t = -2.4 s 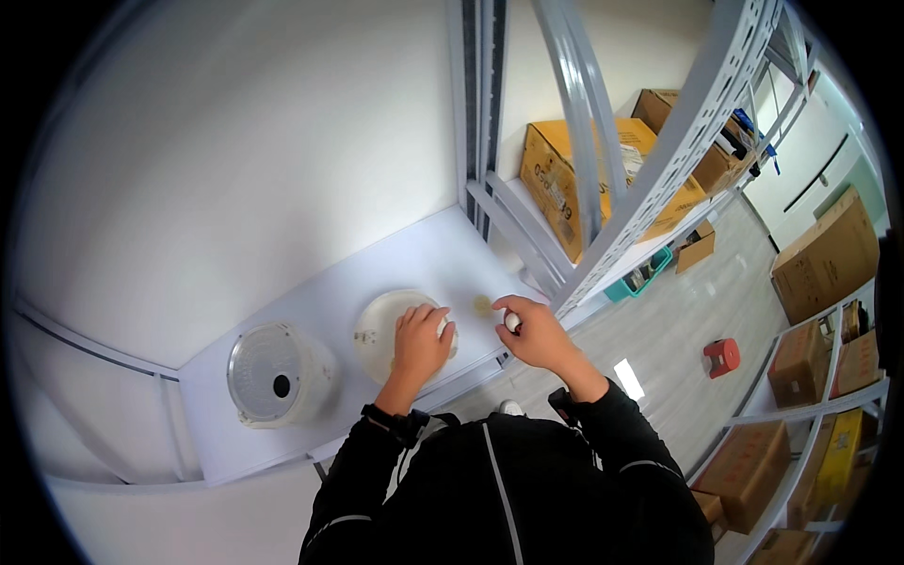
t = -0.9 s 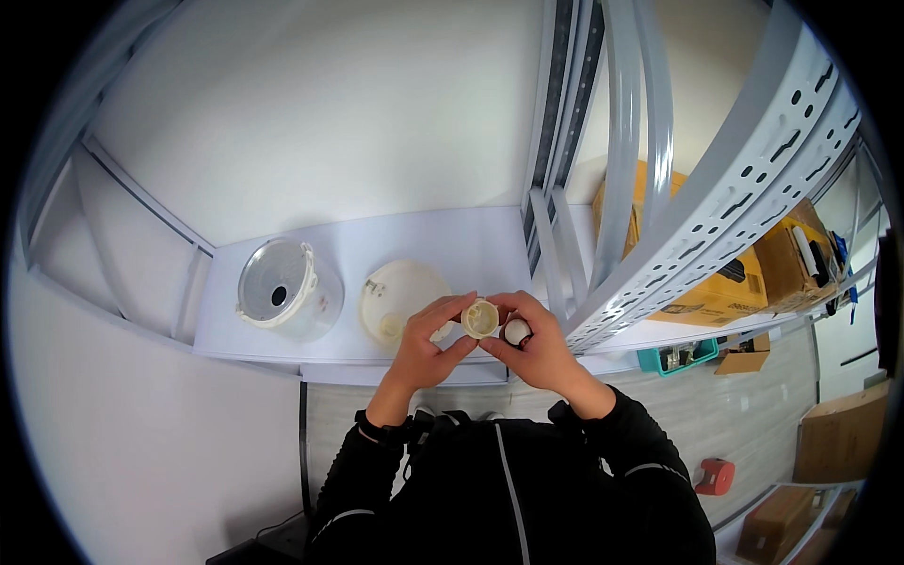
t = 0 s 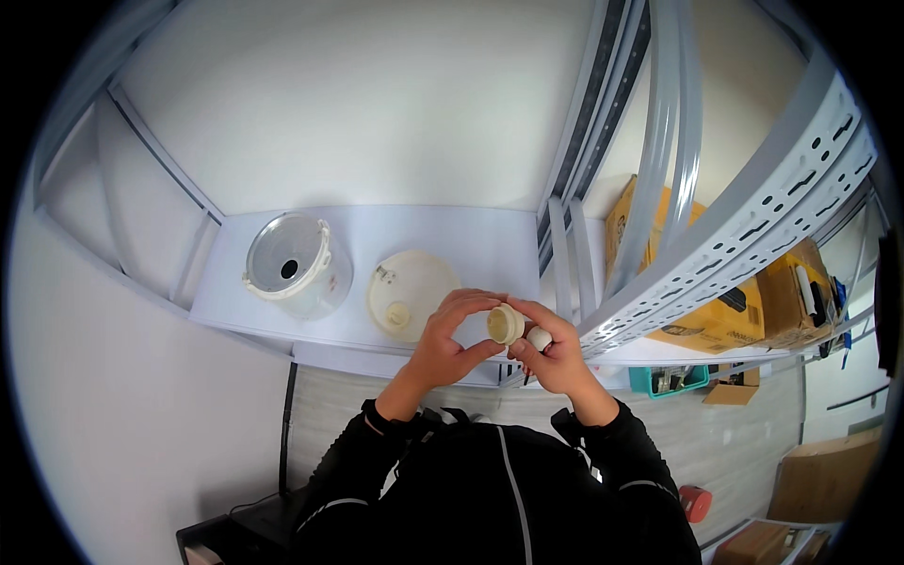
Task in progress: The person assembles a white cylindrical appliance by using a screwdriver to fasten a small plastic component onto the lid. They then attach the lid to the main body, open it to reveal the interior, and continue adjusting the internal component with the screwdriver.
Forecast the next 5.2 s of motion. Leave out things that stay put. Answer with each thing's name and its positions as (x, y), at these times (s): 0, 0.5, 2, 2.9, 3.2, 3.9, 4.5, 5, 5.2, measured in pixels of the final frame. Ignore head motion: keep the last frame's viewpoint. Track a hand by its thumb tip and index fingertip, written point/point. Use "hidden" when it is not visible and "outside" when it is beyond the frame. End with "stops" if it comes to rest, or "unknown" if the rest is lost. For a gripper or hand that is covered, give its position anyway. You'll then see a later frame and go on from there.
round white appliance lid: (412, 295) (417, 295) (423, 244) (475, 267) (467, 265) (441, 278) (422, 285) (430, 296) (425, 295)
small cream plastic cap: (506, 323) (524, 318) (503, 326) (516, 327) (497, 322) (475, 336) (485, 328) stops
red-handled screwdriver: (535, 346) (546, 345) (534, 347) (545, 355) (530, 353) (512, 366) hidden hidden hidden
left hand: (499, 345)/(498, 300) (404, 316)/(374, 298) (425, 306)/(395, 268) (470, 354)/(455, 301) (472, 346)/(453, 293) (441, 393)/(440, 330) (475, 381)/(475, 340) (492, 369)/(485, 314) (485, 362)/(479, 312)
right hand: (509, 346)/(506, 303) (528, 337)/(532, 299) (503, 349)/(510, 305) (513, 347)/(525, 312) (500, 343)/(505, 308) (489, 356)/(475, 327) (499, 349)/(490, 316) (493, 351)/(500, 314) (489, 348)/(495, 309)

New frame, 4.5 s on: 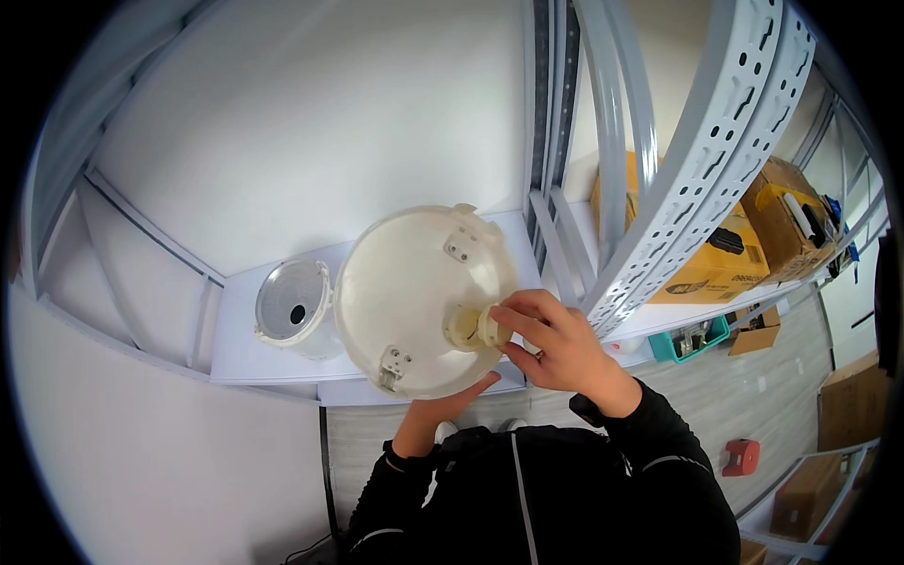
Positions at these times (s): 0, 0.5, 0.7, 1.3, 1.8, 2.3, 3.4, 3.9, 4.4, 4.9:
round white appliance lid: (425, 301) (435, 309) (430, 310) (435, 307) (438, 298) (440, 289) (363, 297) (282, 390) (257, 383) (252, 405)
small cream plastic cap: (492, 326) (493, 324) (488, 321) (482, 318) (482, 312) (479, 306) (401, 320) (311, 414) hidden hidden
red-handled screwdriver: hidden hidden hidden hidden hidden hidden (473, 346) (397, 411) (325, 467) (332, 483)
left hand: (496, 381)/(487, 342) (509, 365)/(491, 315) (501, 361)/(484, 315) (497, 352)/(478, 307) (502, 350)/(489, 307) (500, 353)/(487, 309) (422, 371)/(403, 332) (311, 458)/(290, 416) (243, 439)/(220, 397) (270, 459)/(218, 405)
right hand: (509, 344)/(493, 314) (503, 346)/(501, 309) (499, 344)/(496, 305) (492, 341)/(485, 303) (494, 332)/(482, 304) (486, 329)/(480, 294) (453, 347)/(436, 319) (347, 404)/(335, 405) (301, 433)/(311, 408) (295, 453)/(302, 425)

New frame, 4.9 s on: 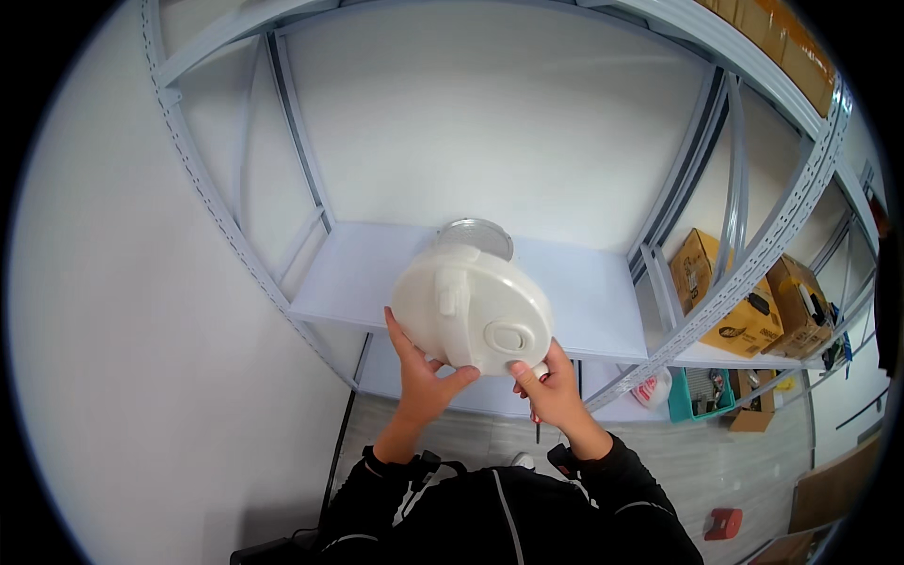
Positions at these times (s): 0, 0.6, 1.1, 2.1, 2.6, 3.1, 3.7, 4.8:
round white appliance lid: (472, 309) (463, 331) (495, 300) (468, 256) (465, 261) (464, 261) (461, 263) (456, 252)
red-handled screwdriver: (538, 398) (540, 378) (558, 369) (534, 300) (536, 291) (537, 284) (523, 286) (524, 290)
left hand: (474, 369)/(393, 308) (453, 372)/(393, 324) (485, 348)/(433, 292) (429, 265)/(420, 249) (428, 271)/(415, 253) (428, 274)/(414, 259) (398, 252)/(406, 257) (419, 251)/(405, 239)
right hand: (513, 362)/(516, 342) (511, 360)/(533, 316) (538, 322)/(557, 293) (502, 277)/(514, 250) (507, 252)/(507, 246) (505, 250)/(503, 244) (492, 278)/(512, 257) (496, 254)/(501, 240)

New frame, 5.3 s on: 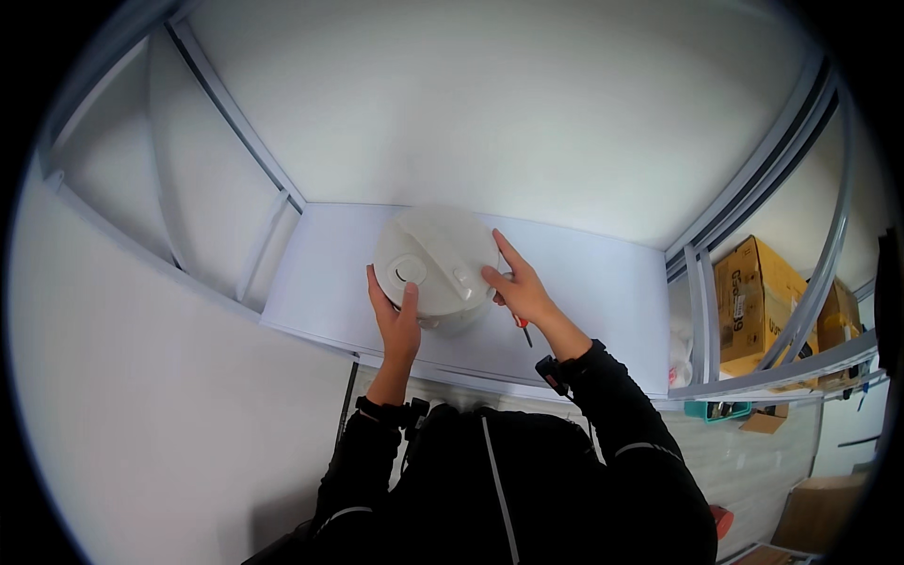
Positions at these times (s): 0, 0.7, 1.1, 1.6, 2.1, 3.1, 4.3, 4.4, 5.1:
round white appliance lid: (435, 261) (436, 262) (432, 263) (431, 252) (435, 262) (436, 265) (436, 233) (437, 238) (437, 261)
red-handled screwdriver: (520, 318) (519, 312) (518, 306) (522, 301) (520, 301) (512, 278) (524, 283) (523, 283) (518, 291)
left hand: (406, 285)/(371, 266) (406, 282)/(373, 265) (402, 283)/(371, 270) (386, 259)/(365, 255) (413, 287)/(376, 275) (390, 291)/(375, 275) (378, 237)/(371, 235) (378, 239)/(371, 237) (406, 287)/(383, 269)
right hand: (481, 269)/(496, 234) (482, 271)/(495, 235) (477, 268)/(488, 235) (479, 259)/(489, 226) (479, 266)/(488, 232) (478, 272)/(489, 230) (490, 241)/(501, 205) (490, 240)/(501, 204) (485, 273)/(494, 233)

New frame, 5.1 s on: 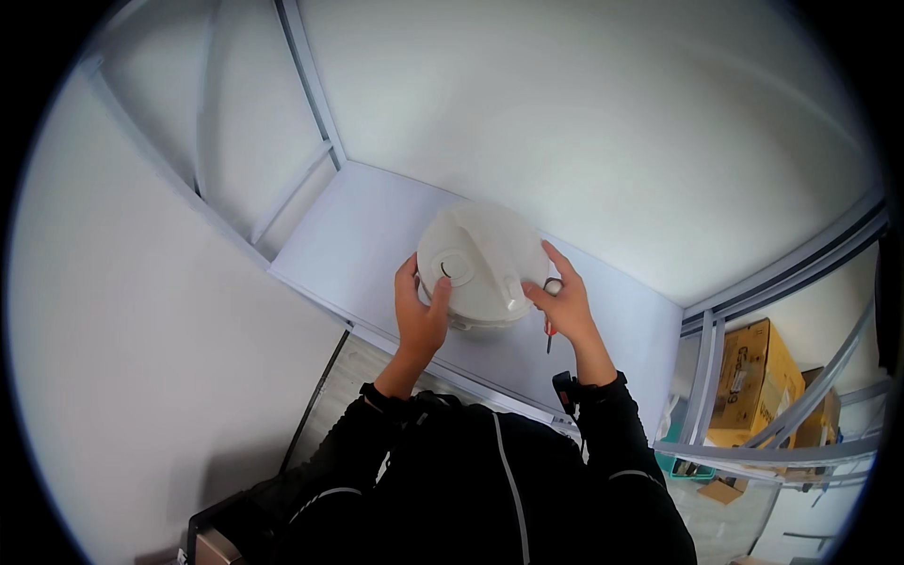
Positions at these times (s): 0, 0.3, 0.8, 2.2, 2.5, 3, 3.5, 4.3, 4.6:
left hand: (442, 279)/(421, 254) (437, 276)/(419, 249) (440, 278)/(419, 254) (433, 284)/(420, 257) (441, 292)/(423, 264) (448, 297)/(423, 263) (441, 293)/(421, 259) (451, 282)/(422, 243) (455, 281)/(421, 246)

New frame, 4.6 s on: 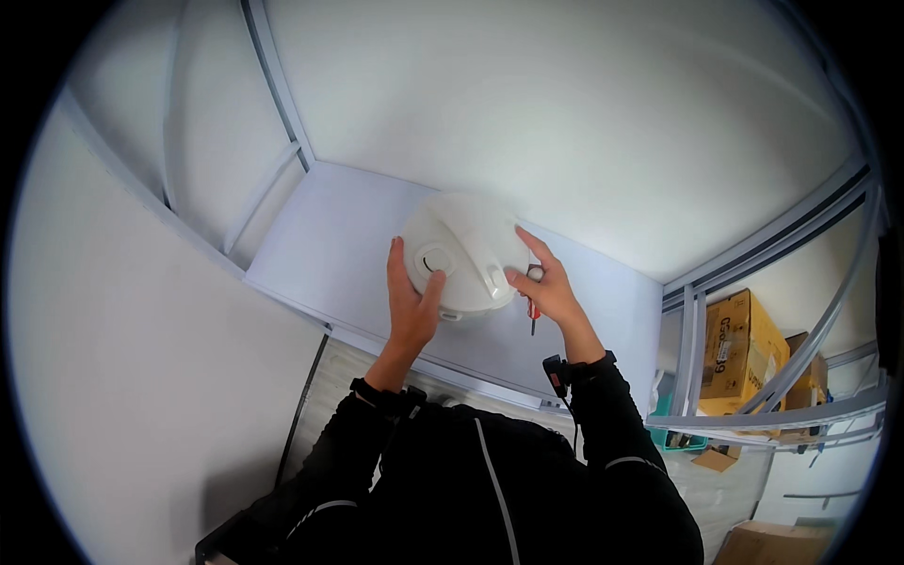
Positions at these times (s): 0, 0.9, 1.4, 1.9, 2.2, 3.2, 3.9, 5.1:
round white appliance lid: (465, 253) (463, 253) (461, 257) (454, 254) (437, 253) (442, 250) (436, 246) (443, 228)
red-handled screwdriver: (534, 302) (530, 306) (530, 302) (509, 308) (505, 331) (449, 274) (453, 275) (490, 290)
left hand: (435, 274)/(398, 242) (448, 284)/(399, 246) (419, 262)/(393, 225) (404, 256)/(386, 237) (387, 230)/(382, 221) (409, 273)/(404, 221) (408, 312)/(400, 221) (414, 307)/(406, 229)
right hand: (507, 274)/(517, 232) (506, 278)/(518, 234) (493, 308)/(519, 268) (480, 318)/(501, 291) (470, 337)/(481, 319) (418, 278)/(447, 234) (422, 273)/(446, 232) (446, 236)/(477, 211)

